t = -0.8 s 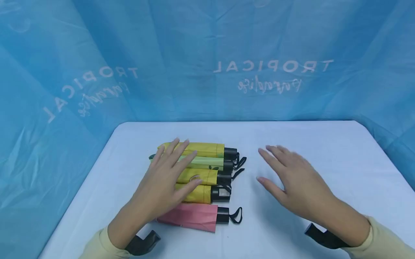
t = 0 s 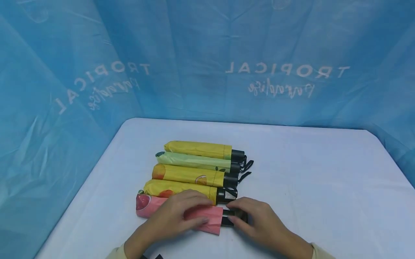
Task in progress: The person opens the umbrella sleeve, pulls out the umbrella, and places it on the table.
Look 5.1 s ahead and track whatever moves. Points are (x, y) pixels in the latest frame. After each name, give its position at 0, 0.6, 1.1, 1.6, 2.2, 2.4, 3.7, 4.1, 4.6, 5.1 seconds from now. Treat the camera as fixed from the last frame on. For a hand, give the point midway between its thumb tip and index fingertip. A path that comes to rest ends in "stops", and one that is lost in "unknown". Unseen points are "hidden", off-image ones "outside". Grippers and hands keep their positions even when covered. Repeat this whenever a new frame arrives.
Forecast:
black and pink folded umbrella: (227, 217) (228, 218) (228, 218) (228, 219) (230, 218) (230, 218) (235, 222) (239, 224) (242, 224) (247, 223)
left hand: (207, 210) (198, 213) (153, 210) (149, 211) stops
right hand: (223, 211) (220, 217) (220, 218) (220, 220) (221, 218) (222, 218) (231, 220) (237, 222) (241, 223) (250, 222)

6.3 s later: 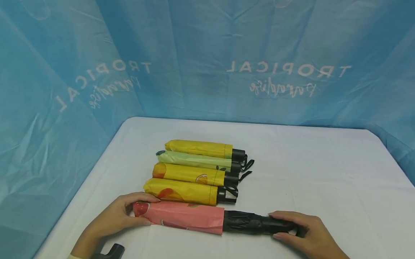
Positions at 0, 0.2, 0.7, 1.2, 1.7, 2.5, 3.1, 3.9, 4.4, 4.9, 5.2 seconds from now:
black and pink folded umbrella: (255, 224) (256, 224) (260, 225) (267, 226) (272, 227) (278, 229) (285, 231) (292, 234) (292, 234) (287, 235) (287, 235)
right hand: (267, 224) (268, 224) (275, 225) (289, 228) (297, 228) (308, 232) (320, 234) (330, 234) (331, 232) (314, 198) (257, 174)

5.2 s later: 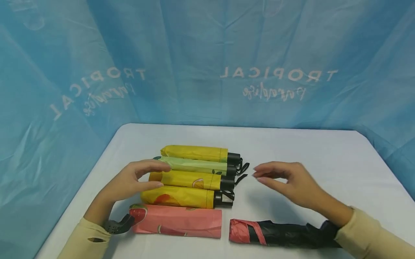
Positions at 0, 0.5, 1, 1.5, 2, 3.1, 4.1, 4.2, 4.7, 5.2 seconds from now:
black and lime folded umbrella: (222, 199) (222, 200) (223, 200) (223, 200) (223, 200) (227, 202) (234, 203) (234, 203) (239, 203) (242, 202)
left hand: (161, 175) (166, 191) (157, 192) (156, 196) (157, 196) (157, 196) (158, 198) stops
right hand: (252, 176) (214, 192) (216, 199) (216, 200) (216, 200) (224, 203) (235, 204) (235, 204) (241, 203) (246, 203)

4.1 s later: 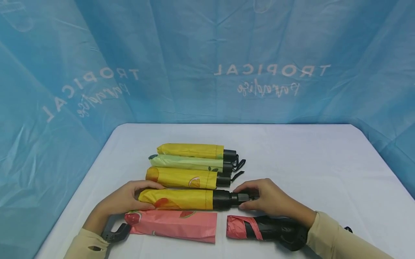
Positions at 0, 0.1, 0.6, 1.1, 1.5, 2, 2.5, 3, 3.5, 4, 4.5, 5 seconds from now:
yellow mango-print sleeve: (176, 199) (176, 199) (179, 199) (181, 199) (186, 200) (187, 199) (187, 199) (187, 200) (188, 201) (187, 201) (187, 201) (181, 200)
black and lime folded umbrella: (231, 199) (231, 200) (236, 200) (238, 200) (243, 200) (244, 200) (242, 199) (243, 201) (248, 201) (257, 202) (263, 202) (272, 205)
left hand: (155, 196) (155, 197) (156, 197) (157, 197) (157, 197) (156, 194) (154, 192) (152, 191) (152, 192) (152, 192) (151, 192) (146, 192)
right hand: (232, 200) (232, 200) (237, 199) (243, 199) (247, 198) (247, 199) (249, 199) (253, 200) (260, 201) (278, 201) (287, 201) (305, 204)

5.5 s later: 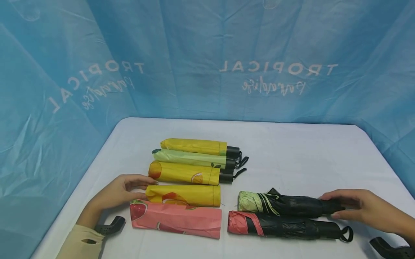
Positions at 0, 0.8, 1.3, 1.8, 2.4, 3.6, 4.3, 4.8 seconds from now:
black and lime folded umbrella: (290, 205) (276, 208) stops
black folded umbrella: (226, 176) (226, 176) (226, 176) (227, 179) (228, 179) (231, 179) (233, 180) (236, 180)
left hand: (147, 188) (137, 164) (151, 162) (155, 167) (159, 175) stops
right hand: (319, 205) (317, 182) (223, 165) (216, 178) (216, 178) (223, 180) (229, 179) (233, 180)

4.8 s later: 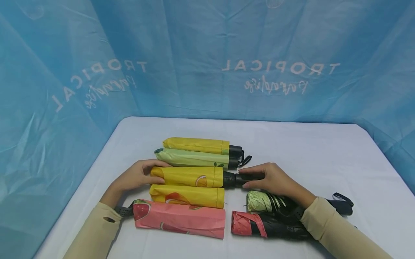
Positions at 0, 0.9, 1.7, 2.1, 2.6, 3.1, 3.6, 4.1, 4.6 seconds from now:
black folded umbrella: (239, 179) (243, 179) (250, 180) (250, 180) (254, 181) (254, 181) (259, 182) (263, 182) (263, 182)
right hand: (236, 179) (244, 179) (257, 179) (257, 179) (263, 181) (263, 181) (272, 182) (279, 183) (280, 183)

